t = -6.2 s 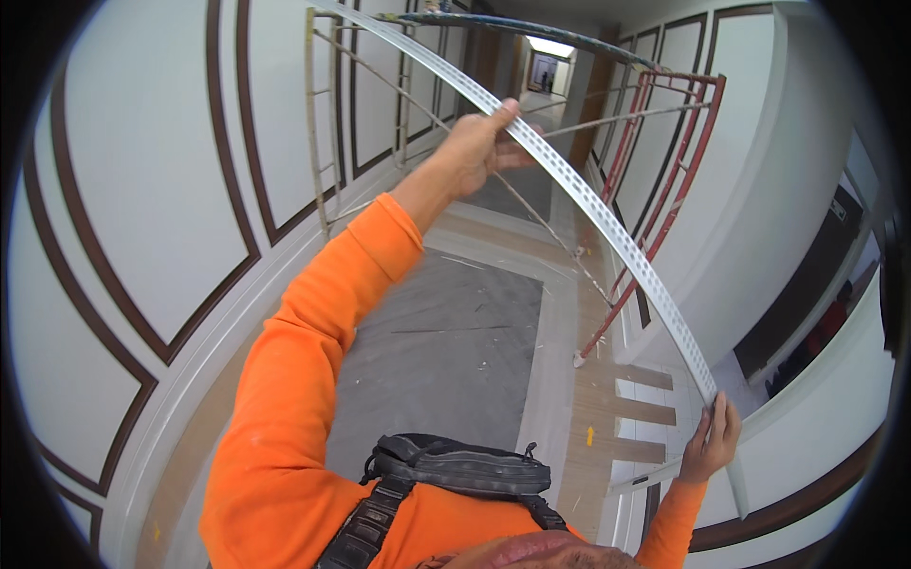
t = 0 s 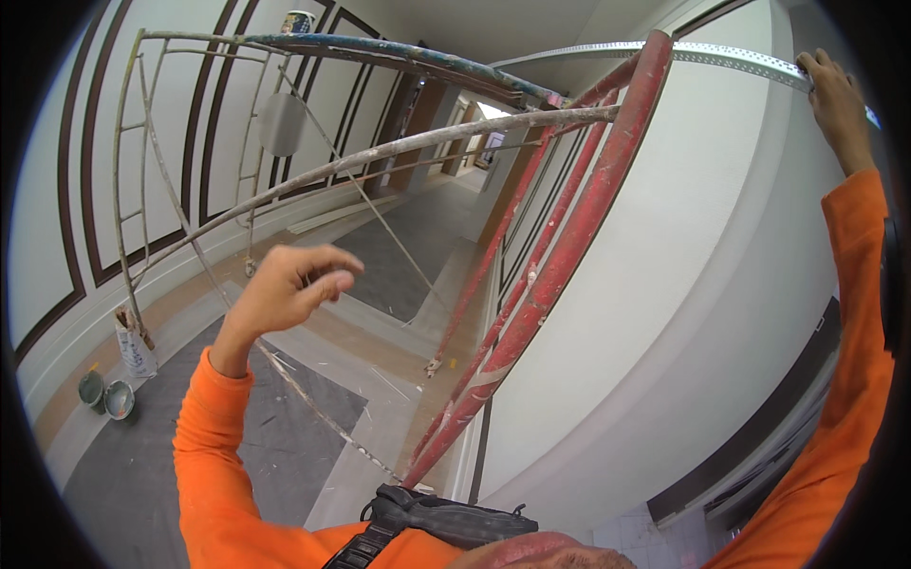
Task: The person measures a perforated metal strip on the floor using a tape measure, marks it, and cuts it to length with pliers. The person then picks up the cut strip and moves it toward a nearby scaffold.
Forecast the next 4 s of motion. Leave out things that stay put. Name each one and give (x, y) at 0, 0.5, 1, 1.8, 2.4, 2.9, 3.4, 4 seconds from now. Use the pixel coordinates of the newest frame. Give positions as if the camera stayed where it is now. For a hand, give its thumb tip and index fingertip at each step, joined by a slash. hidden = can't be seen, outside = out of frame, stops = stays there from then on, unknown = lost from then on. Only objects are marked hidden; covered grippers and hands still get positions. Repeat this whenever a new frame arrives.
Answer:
long perforated metal strip: (697, 53) (684, 66) (689, 65) (689, 65) hidden hidden hidden hidden
right hand: (825, 85)/(807, 49) (812, 119)/(801, 75) unknown

